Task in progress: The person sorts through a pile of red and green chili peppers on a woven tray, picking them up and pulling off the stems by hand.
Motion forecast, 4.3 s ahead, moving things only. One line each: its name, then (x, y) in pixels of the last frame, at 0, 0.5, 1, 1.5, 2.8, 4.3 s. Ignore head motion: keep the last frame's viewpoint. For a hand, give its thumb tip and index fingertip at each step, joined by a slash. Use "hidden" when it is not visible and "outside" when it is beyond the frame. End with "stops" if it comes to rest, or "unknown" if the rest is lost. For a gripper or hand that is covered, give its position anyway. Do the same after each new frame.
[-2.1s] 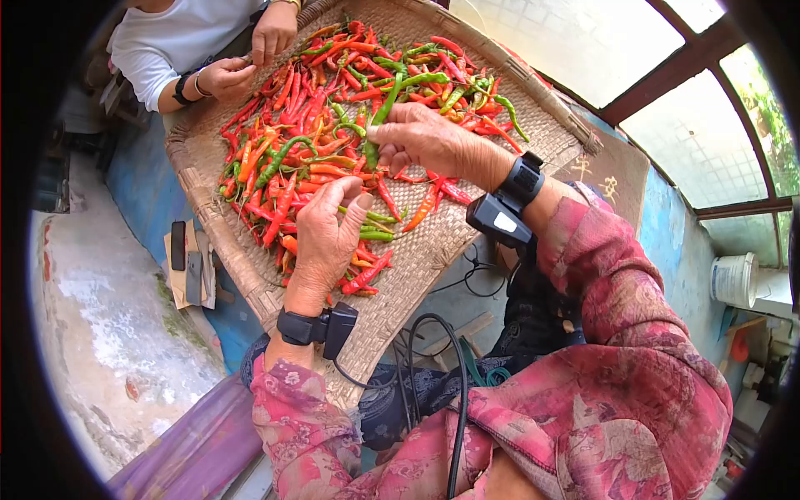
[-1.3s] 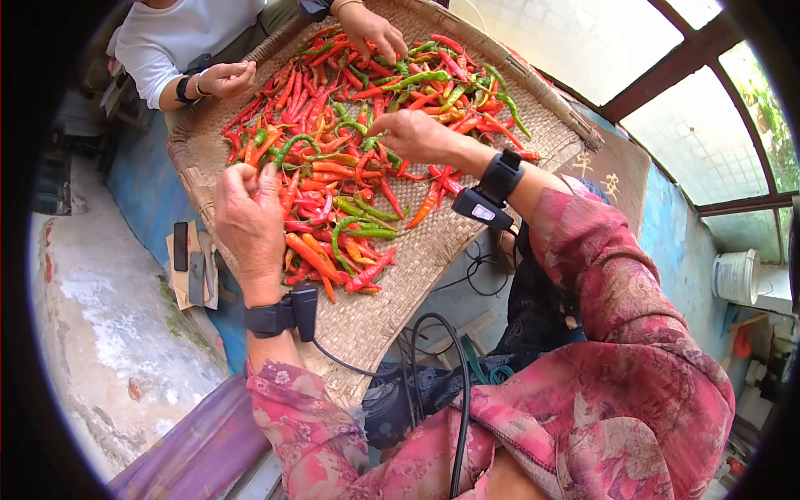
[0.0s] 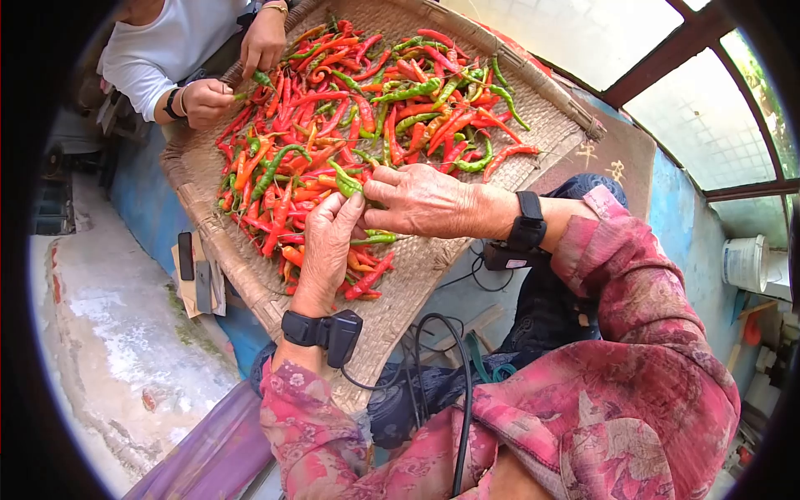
wrinkled light green chili pepper: (346, 181) (350, 171) (230, 174) hidden hidden hidden
slim green chili pepper: hidden hidden hidden hidden (315, 177) (274, 180)
left hand: (355, 191)/(368, 202) (369, 200)/(373, 203) (268, 185)/(244, 189) (277, 194)/(260, 173) (361, 197)/(369, 189) (348, 205)/(344, 173)
right hand: (385, 223)/(372, 216) (363, 184)/(374, 175) (375, 176)/(372, 164) (393, 186)/(383, 173) (342, 191)/(341, 188) (367, 200)/(377, 204)

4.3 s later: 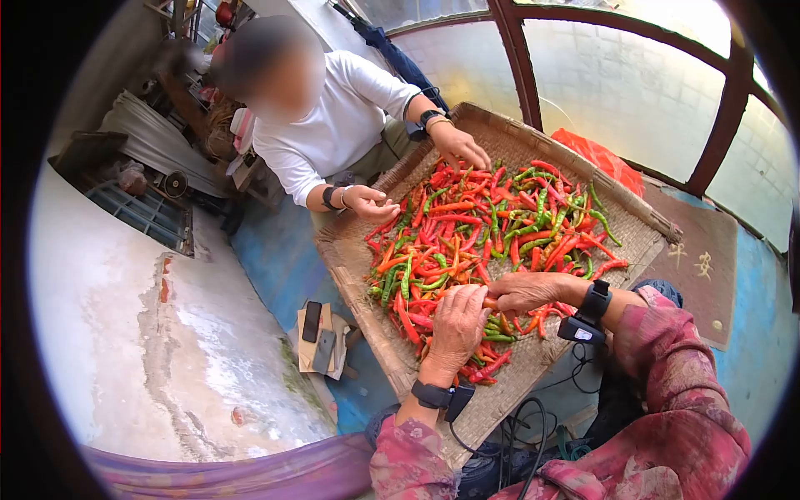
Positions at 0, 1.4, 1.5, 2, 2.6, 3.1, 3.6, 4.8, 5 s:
orange-red chili pepper: (490, 301) (390, 294) (391, 292) hidden hidden hidden hidden hidden hidden
red and green chili pepper: hidden hidden hidden hidden hidden hidden (471, 300) (429, 321) (443, 330)
left hand: (484, 309)/(483, 286) (436, 296)/(429, 278) (444, 300)/(438, 281) (492, 309)/(487, 289) (439, 294)/(430, 292) (459, 298)/(444, 274) (470, 306)/(467, 287) (402, 306)/(411, 304) (407, 304)/(410, 302)
right hand: (498, 307)/(504, 310) (510, 286)/(509, 280) (513, 290)/(514, 281) (505, 301)/(505, 290) (498, 284)/(489, 275) (495, 288)/(484, 280) (484, 306)/(484, 295) (517, 287)/(519, 280) (517, 286)/(518, 281)

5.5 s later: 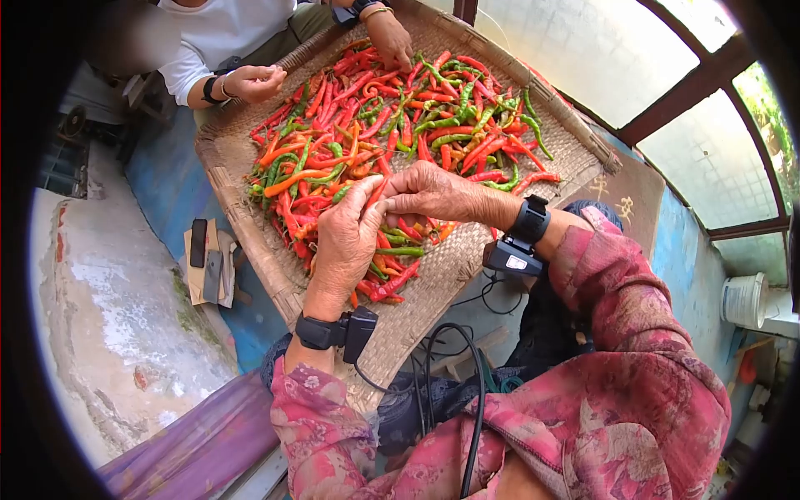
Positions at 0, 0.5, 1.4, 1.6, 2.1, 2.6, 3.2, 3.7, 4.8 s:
long red chili pepper: hidden hidden (312, 181) (303, 206) hidden hidden hidden hidden hidden
long red chili pepper: hidden hidden hidden hidden (387, 204) (318, 213) hidden hidden hidden
yellow-green chili pepper: hidden hidden hidden hidden hidden (420, 221) (388, 171) (327, 161) hidden
large red chili pepper: (394, 213) (394, 213) (394, 213) (394, 213) (394, 213) (394, 213) (394, 213) (394, 213) (395, 236)
left hand: (385, 202)/(378, 182) (302, 186)/(297, 167) (275, 193)/(280, 173) (265, 203)/(270, 187) (345, 205)/(352, 180) (283, 194)/(289, 181) (331, 202)/(328, 186) (303, 186)/(299, 170) (357, 219)/(374, 198)
right hand: (383, 206)/(387, 217) (418, 205)/(432, 195) (399, 185)/(406, 176) (407, 204)/(413, 184) (402, 206)/(387, 205) (400, 210)/(412, 200) (393, 177)/(395, 185) (391, 202)/(399, 196) (410, 239)/(411, 239)

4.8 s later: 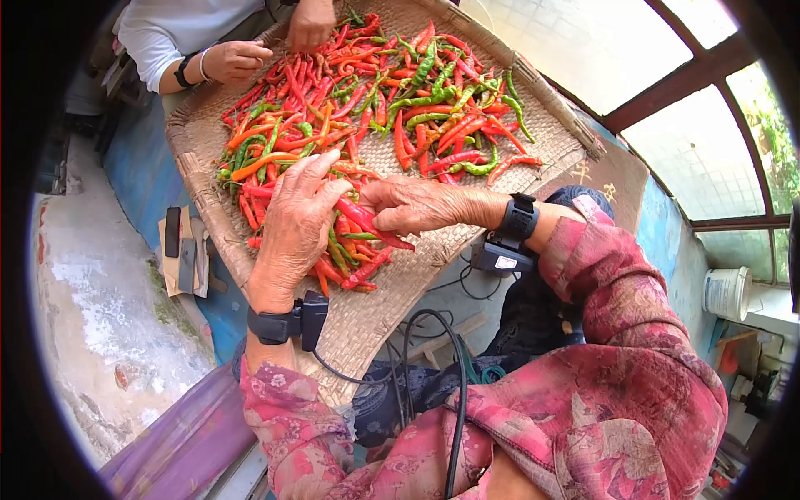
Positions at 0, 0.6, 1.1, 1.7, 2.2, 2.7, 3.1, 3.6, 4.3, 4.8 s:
large red chili pepper: (366, 220) (284, 211) (294, 284) stops
yellow-orange chili pepper: hidden hidden (331, 149) (279, 163) (231, 175) (232, 163) stops
slim orange-red chili pepper: hidden hidden hidden hidden hidden (327, 154) (324, 168) (331, 175) (286, 200) hidden
bright red chili pepper: hidden hidden hidden hidden hidden hidden hidden hidden (354, 149) (422, 215)
left hand: (325, 203)/(343, 180) (236, 209)/(248, 181) (249, 205)/(253, 181) (271, 173)/(262, 163) (233, 188)/(192, 161) (247, 183)/(221, 154) (294, 186)/(284, 156) (320, 181)/(327, 151) (279, 217)/(276, 213) (253, 277)/(248, 254)
right hand: (381, 224)/(382, 223) (356, 135)/(368, 139) (339, 144)/(340, 135) (336, 133)/(332, 144) (373, 135)/(343, 108) (361, 156)/(357, 145) (394, 196)/(386, 185) (360, 214)/(341, 200) (344, 158)/(361, 177) (417, 221)/(424, 226)

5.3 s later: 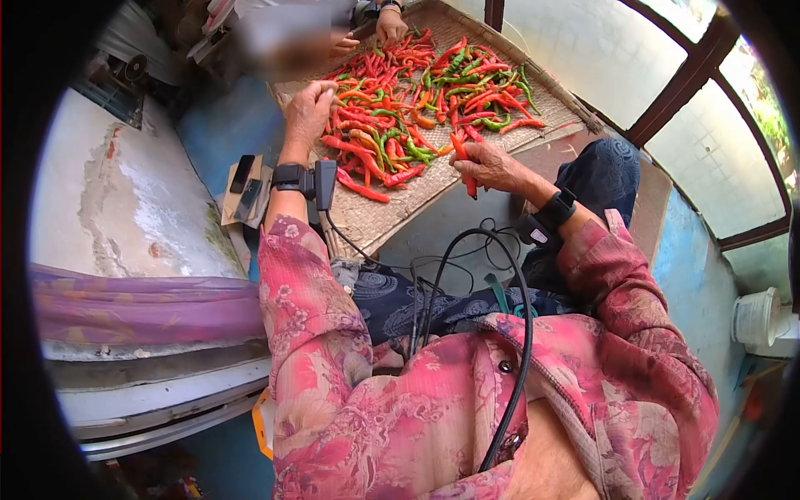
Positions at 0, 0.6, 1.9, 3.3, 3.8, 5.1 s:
bright red chili pepper: (464, 165) (462, 91) hidden hidden hidden hidden
left hand: (331, 90)/(336, 87) (457, 110)/(447, 93) (364, 113)/(361, 101) (442, 117)/(437, 116) (422, 149)/(418, 144) (509, 135)/(511, 126)
right hand: (458, 163)/(461, 170) (462, 91)/(453, 99) (515, 85)/(511, 82) (505, 97)/(501, 95) (504, 100)/(500, 98) (524, 75)/(525, 74)

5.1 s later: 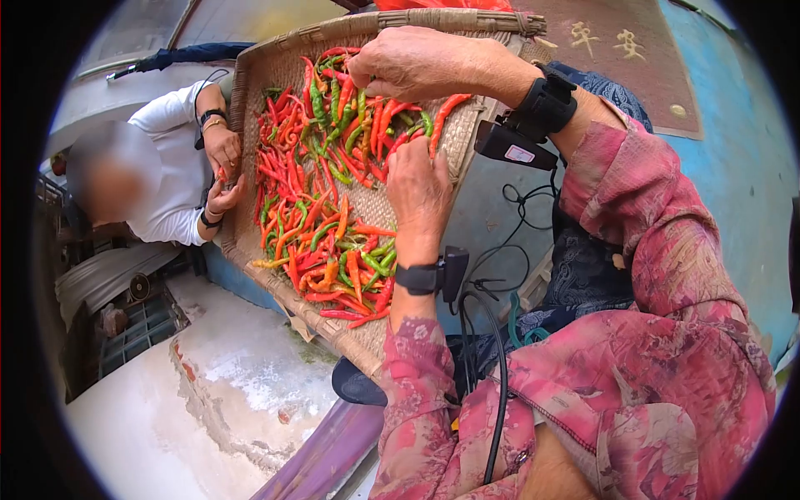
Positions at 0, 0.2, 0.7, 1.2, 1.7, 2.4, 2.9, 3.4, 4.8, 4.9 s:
hooked green chili pepper: hidden hidden (380, 154) (420, 173) (420, 173) (328, 233) (343, 232) stops
thick red chili pepper: hidden hidden hidden hidden hidden hidden (390, 179) (372, 183) (300, 271) (300, 271)
left hand: (439, 158)/(430, 145) (447, 124)/(435, 122) (363, 163)/(367, 158) (336, 272)/(340, 256) (392, 182)/(393, 169) (339, 253)/(321, 243) (383, 194)/(376, 184) (376, 203)/(366, 189) (408, 175)/(397, 171) (395, 181)/(389, 179)
right hand: (372, 91)/(374, 82) (377, 70)/(372, 60) (373, 91)/(378, 82) (386, 117)/(389, 108) (392, 106)/(391, 100) (391, 121)/(389, 111) (401, 120)/(400, 115) (370, 181)/(378, 164) (373, 152)/(374, 147) (383, 162)/(382, 156)

